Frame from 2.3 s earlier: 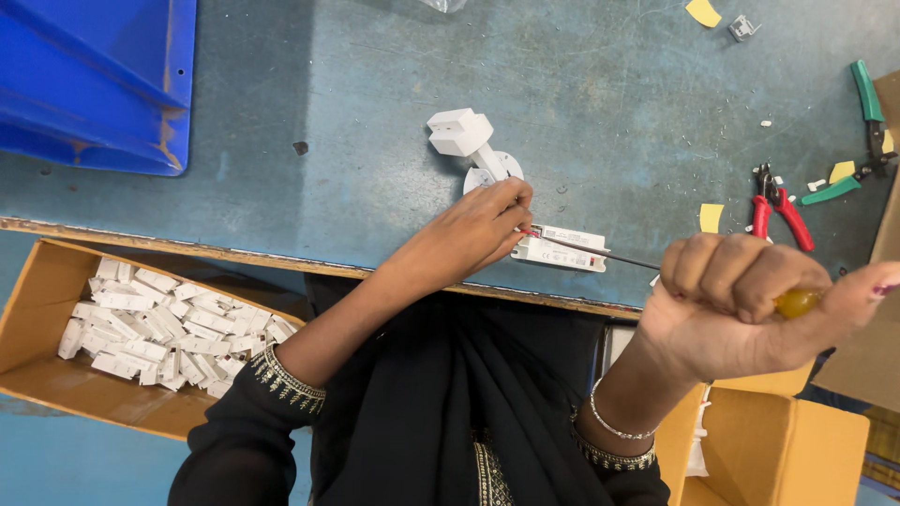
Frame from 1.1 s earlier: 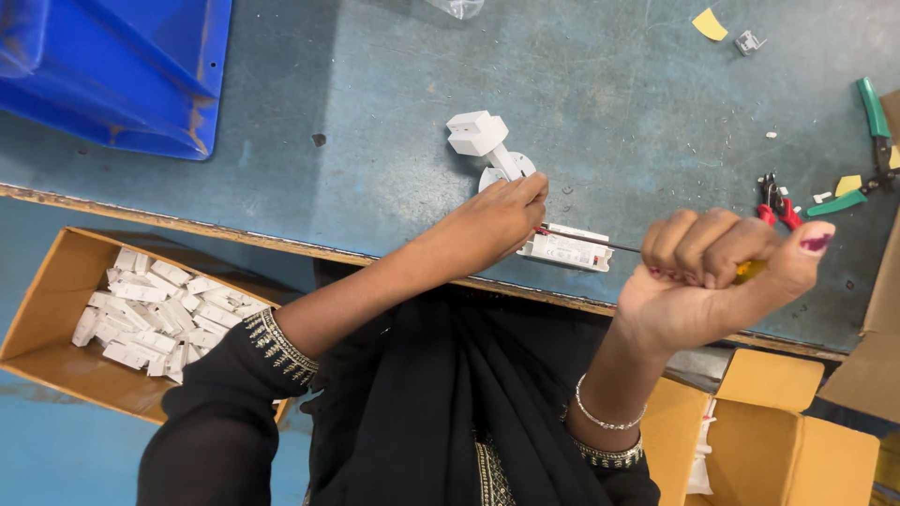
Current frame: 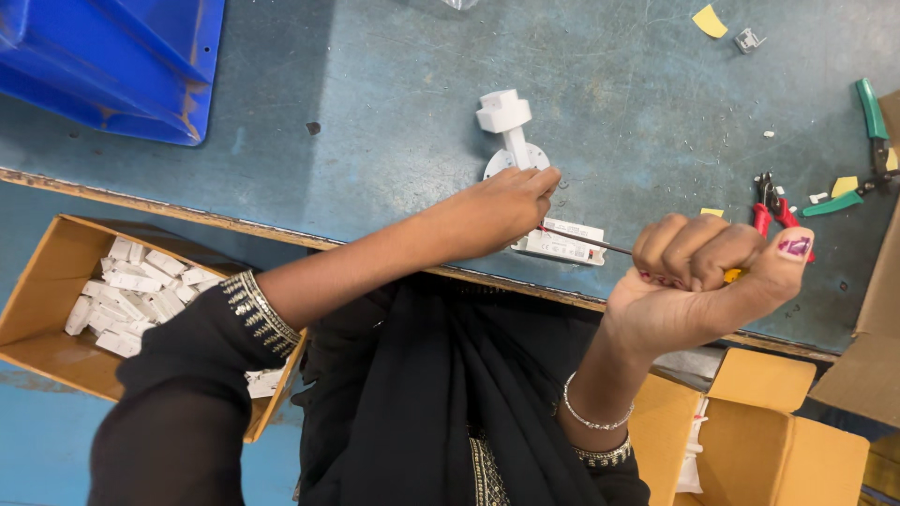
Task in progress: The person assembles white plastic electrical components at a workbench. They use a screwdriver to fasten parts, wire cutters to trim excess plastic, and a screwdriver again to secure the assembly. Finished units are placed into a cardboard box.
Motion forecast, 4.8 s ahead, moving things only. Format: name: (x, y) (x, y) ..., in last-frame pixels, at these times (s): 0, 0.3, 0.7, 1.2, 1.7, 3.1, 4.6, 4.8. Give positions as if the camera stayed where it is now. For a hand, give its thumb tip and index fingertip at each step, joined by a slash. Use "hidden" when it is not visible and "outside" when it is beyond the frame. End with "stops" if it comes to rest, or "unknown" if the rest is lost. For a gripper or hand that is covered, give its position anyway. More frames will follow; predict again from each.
yellow-handled screwdriver: (641, 254) (646, 256) (647, 255) (646, 258) (639, 254) (638, 236) (617, 228) (618, 230)
white lamp mount with round slotted base: (513, 141) (518, 142) (518, 140) (520, 139) (513, 136) (508, 138) (466, 153) (465, 157)
left hand: (533, 217)/(527, 211) (528, 226)/(532, 218) (528, 222)/(529, 214) (529, 219)/(531, 213) (528, 218)/(529, 213) (540, 229)/(540, 213) (521, 227)/(520, 213) (516, 224)/(520, 207)
right hand: (812, 261)/(715, 291) (815, 260)/(722, 288) (816, 260)/(723, 290) (812, 264)/(715, 296) (794, 257)/(710, 285) (793, 207)/(717, 255) (753, 192)/(688, 239) (753, 194)/(690, 241)

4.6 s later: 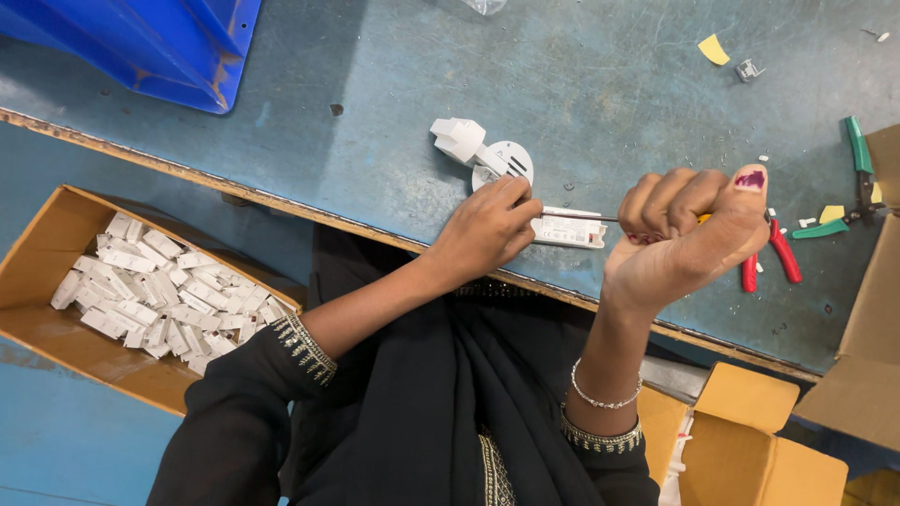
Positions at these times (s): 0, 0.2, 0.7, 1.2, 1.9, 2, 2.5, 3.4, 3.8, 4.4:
yellow-handled screwdriver: (627, 221) (628, 222) (630, 223) (648, 226) (686, 223) (691, 219) (681, 226) stops
left hand: (530, 228)/(530, 214) (526, 224)/(531, 208) (531, 218)/(526, 211) (529, 216)/(531, 210) (527, 223)/(530, 205) (522, 223)/(529, 206) (527, 215)/(531, 201) outside outside outside
right hand: (751, 190)/(690, 237) (751, 191)/(691, 239) (758, 190)/(700, 241) (803, 213)/(720, 254) (724, 242)/(728, 233) (650, 243)/(663, 218) (549, 246)/(575, 208) (554, 239)/(580, 203) stops

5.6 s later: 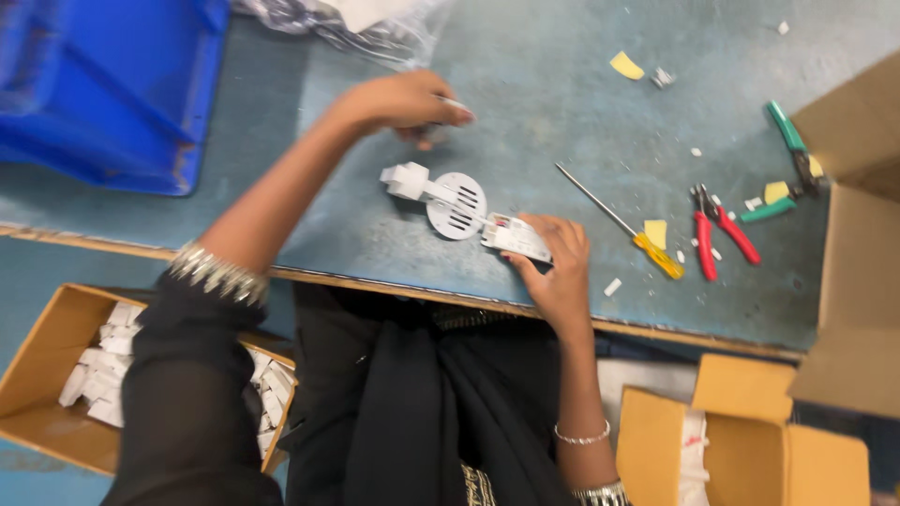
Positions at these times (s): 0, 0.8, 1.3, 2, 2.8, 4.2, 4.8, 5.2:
white lamp mount with round slotted base: (436, 194) (436, 194) (436, 194) (436, 194) (437, 198) (432, 192) (438, 198) (459, 192)
small grey terminal cover: (453, 107) (464, 224) (471, 309) (498, 306) (533, 227) (492, 232) (497, 237) (500, 246)
left hand: (466, 114)/(440, 124) (492, 61)/(500, 67) (455, 273)/(504, 279) (489, 286)/(497, 301) (479, 237)/(477, 229) (476, 232)/(474, 223) (480, 246)/(476, 225) (501, 251)/(499, 226)
right hand: (506, 254)/(524, 218) (510, 254)/(529, 215) (470, 324)/(478, 296) (499, 321)/(504, 292) (534, 242)/(536, 211) (500, 236)/(501, 218) (500, 255)/(504, 234) (499, 268)/(506, 245)

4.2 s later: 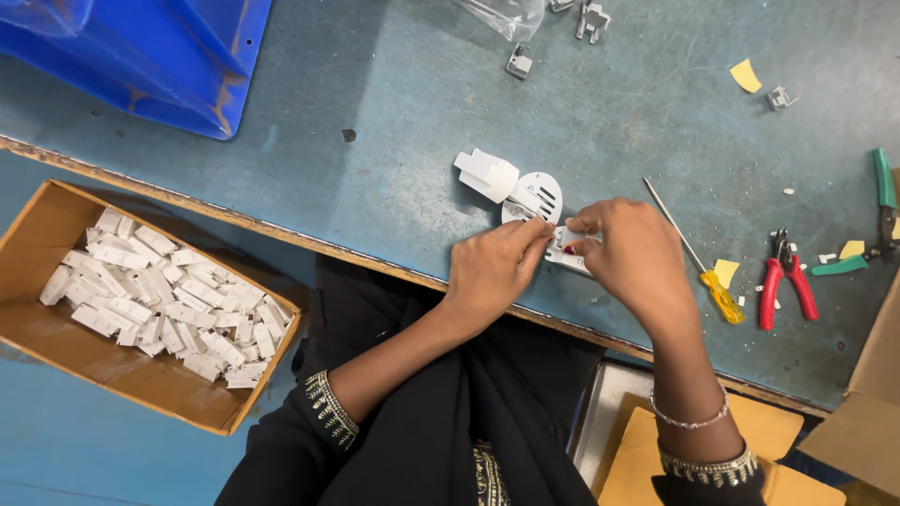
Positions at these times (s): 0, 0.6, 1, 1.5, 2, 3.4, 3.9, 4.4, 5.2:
white lamp mount with round slotted base: (512, 190) (517, 199) (539, 193) (549, 195) (550, 203) (540, 202) hidden hidden hidden
white rectangular LED driver: (579, 253) (592, 258) (593, 272) (594, 267) (596, 270) (584, 266) hidden hidden hidden
small grey terminal cover: (562, 239) (572, 249) (572, 258) (576, 257) (580, 263) (564, 248) hidden hidden hidden
left hand: (548, 238)/(547, 228) (551, 255)/(548, 230) (569, 262)/(570, 233) (566, 264)/(568, 242) (568, 268)/(574, 247) (566, 247)/(563, 226) outside (167, 309)/(141, 297) (343, 394)/(362, 411)
right hand: (572, 246)/(574, 225) (572, 269)/(583, 249) (570, 284)/(586, 262) (572, 281)/(588, 254) (568, 283)/(593, 268) (576, 282)/(586, 246) (460, 266)/(474, 229) (362, 284)/(358, 227) (286, 185)/(287, 155)

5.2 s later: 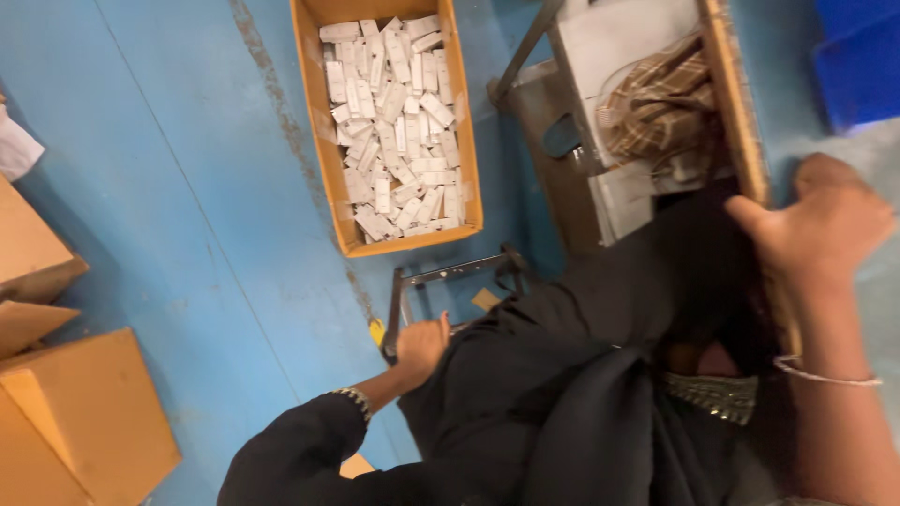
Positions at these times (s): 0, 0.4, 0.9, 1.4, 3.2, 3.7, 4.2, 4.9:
handful of white LED drivers: hidden hidden hidden hidden hidden hidden (391, 133) outside
left hand: (446, 316)/(433, 340) (456, 333)/(445, 358) (453, 345)/(448, 347) (442, 329)/(437, 323) (426, 190)/(400, 170) (412, 185)/(380, 159) (405, 140)/(376, 133) outside
right hand: (738, 212)/(801, 213) (740, 205)/(802, 208) (750, 216)/(811, 221) (726, 221)/(785, 232) unknown

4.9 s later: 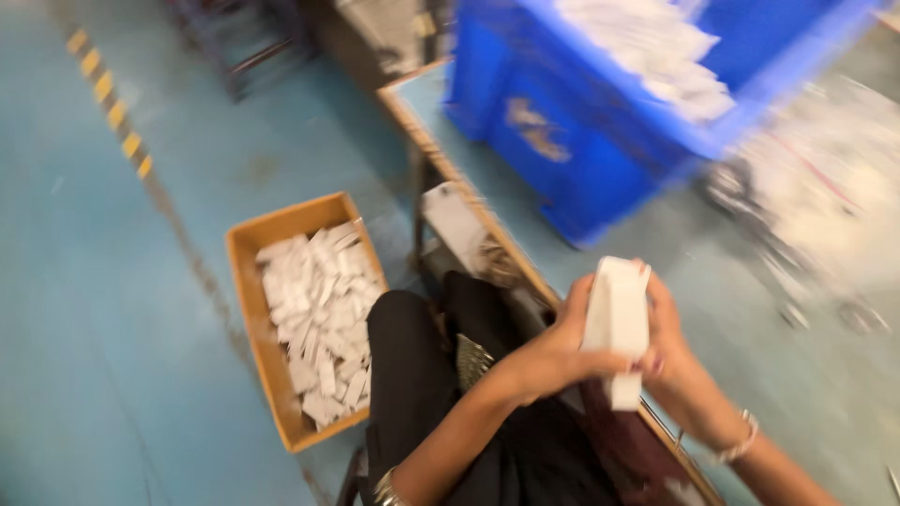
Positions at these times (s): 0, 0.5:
handful of white LED drivers: (619, 323) (759, 274)
left hand: (632, 365)/(607, 271) (735, 279)/(695, 228)
right hand: (646, 355)/(637, 268) (816, 278)/(766, 258)

